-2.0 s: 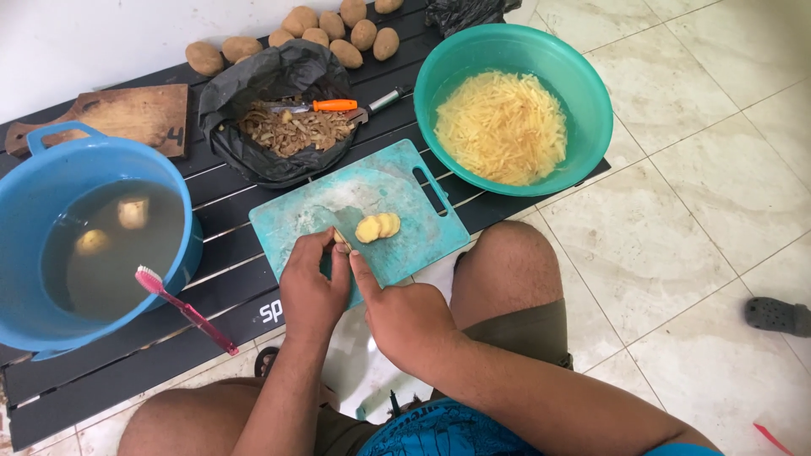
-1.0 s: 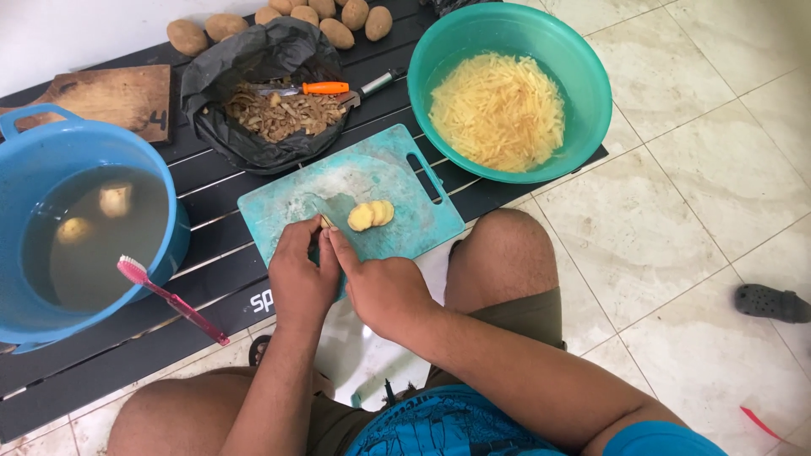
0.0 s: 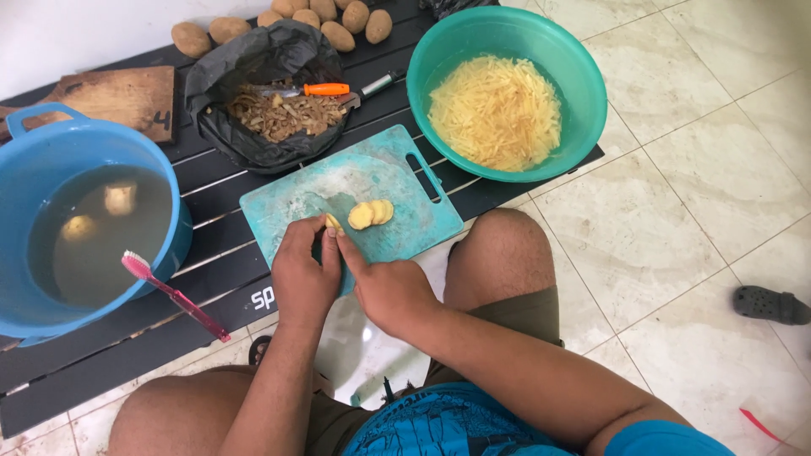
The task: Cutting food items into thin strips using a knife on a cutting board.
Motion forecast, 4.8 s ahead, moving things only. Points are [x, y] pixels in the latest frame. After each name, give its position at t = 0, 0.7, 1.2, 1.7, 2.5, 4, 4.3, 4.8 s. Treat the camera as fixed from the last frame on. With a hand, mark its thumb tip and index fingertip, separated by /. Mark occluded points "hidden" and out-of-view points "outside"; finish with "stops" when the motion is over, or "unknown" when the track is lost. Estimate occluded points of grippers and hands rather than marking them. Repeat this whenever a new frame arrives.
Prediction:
small kitchen knife: [340, 234] [356, 250] [352, 248] [348, 244] [337, 236] stops
right hand: [360, 276]/[348, 236] [381, 283]/[363, 243] [383, 295]/[361, 248] [381, 293]/[360, 246] [359, 286]/[346, 240] [355, 289]/[344, 243] stops

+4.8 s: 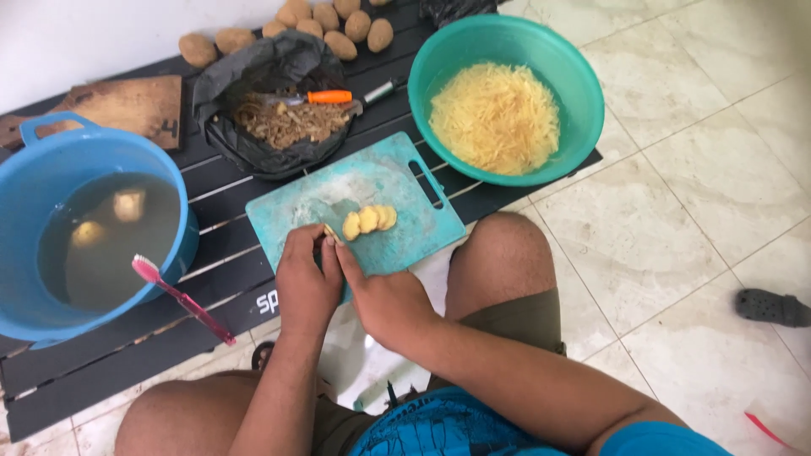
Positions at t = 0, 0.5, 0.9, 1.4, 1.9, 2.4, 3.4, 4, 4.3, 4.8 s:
small kitchen knife: [338, 243] [353, 245] [354, 247] [351, 250] [349, 237] [355, 251] [368, 269] [364, 270] [355, 263] [345, 253]
peeled potato piece: [328, 232] [339, 233] [341, 236] [344, 240] [331, 236] [338, 247] [329, 261] [334, 265] [339, 261] [337, 254]
left hand: [328, 238]/[325, 231] [323, 234]/[326, 224] [335, 240]/[337, 228] [336, 244]/[337, 234] [329, 249]/[327, 227] [339, 248]/[335, 239] [323, 277]/[325, 257] [336, 282]/[328, 258] [341, 275]/[329, 257] [338, 269]/[327, 252]
right hand: [361, 288]/[345, 243] [378, 289]/[362, 247] [382, 290]/[362, 247] [381, 291]/[360, 247] [377, 279]/[357, 234] [382, 283]/[355, 247] [399, 301]/[378, 269] [393, 301]/[371, 265] [385, 306]/[362, 268] [371, 294]/[355, 255]

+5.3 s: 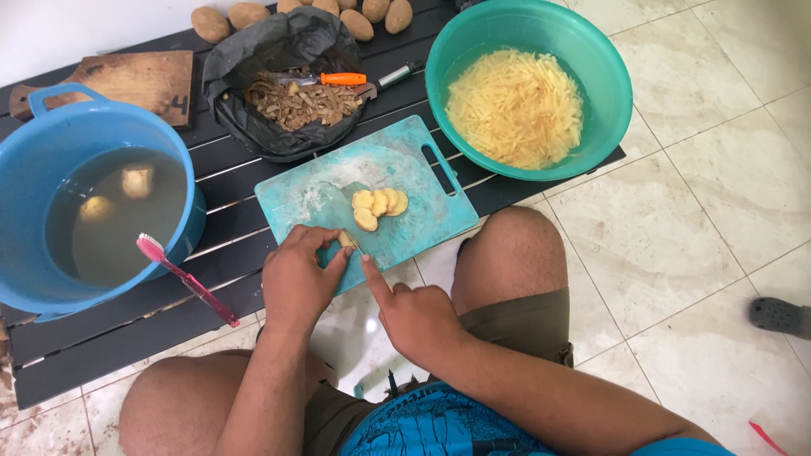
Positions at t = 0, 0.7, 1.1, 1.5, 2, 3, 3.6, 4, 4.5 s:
small kitchen knife: [362, 255] [350, 237] [355, 249] [368, 264] [346, 234] [356, 250] [352, 256] [365, 268] [365, 259]
left hand: [347, 253]/[336, 236] [344, 252]/[336, 234] [344, 251]/[337, 234] [340, 254]/[334, 235] [340, 250]/[334, 233] [337, 247]/[334, 232] [338, 250]/[333, 237] [331, 251]/[331, 238] [355, 227]/[338, 202]
right hand: [388, 303]/[369, 259] [377, 281]/[360, 240] [380, 299]/[361, 255] [397, 319]/[384, 266] [371, 281]/[356, 239] [383, 298]/[366, 254] [376, 309]/[360, 263] [397, 323]/[380, 269] [395, 304]/[370, 258]

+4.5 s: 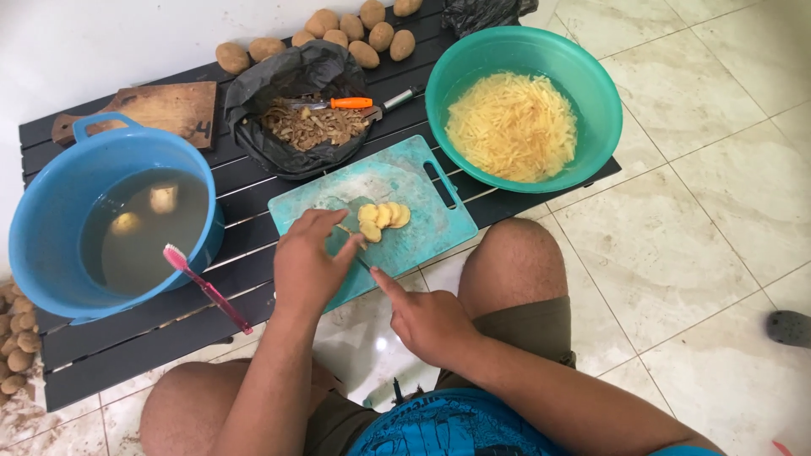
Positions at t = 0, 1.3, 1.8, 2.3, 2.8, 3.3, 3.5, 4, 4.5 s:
small kitchen knife: [370, 269] [346, 258] [365, 283] [341, 254] [360, 284] [338, 252] [341, 263] [358, 278] [339, 262]
round potato slice: [370, 232] [337, 262] [335, 262] stops
left hand: [360, 239]/[345, 215] [342, 277]/[333, 255] [341, 277]/[331, 255] [335, 275]/[330, 257] stops
right hand: [399, 312]/[376, 268] [370, 299]/[354, 260] [392, 329]/[374, 289] [365, 296]/[352, 257] [387, 337]/[372, 284] [362, 292]/[349, 253] [362, 309]/[348, 267] [385, 324]/[366, 281] [363, 304]/[346, 263]

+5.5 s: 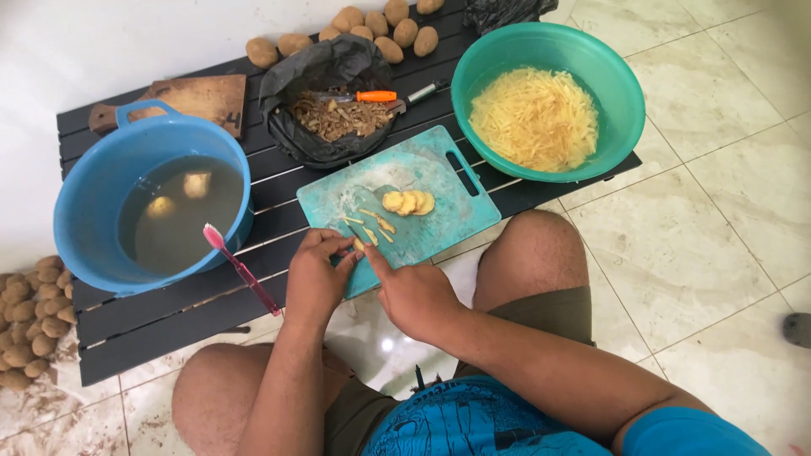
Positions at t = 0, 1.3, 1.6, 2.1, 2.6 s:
small kitchen knife: [365, 244] [368, 253] [382, 255] [363, 243] [372, 261]
right hand: [387, 286]/[373, 248] [393, 297]/[375, 258] [404, 297]/[390, 258] [387, 284]/[372, 247] [400, 310]/[380, 268]

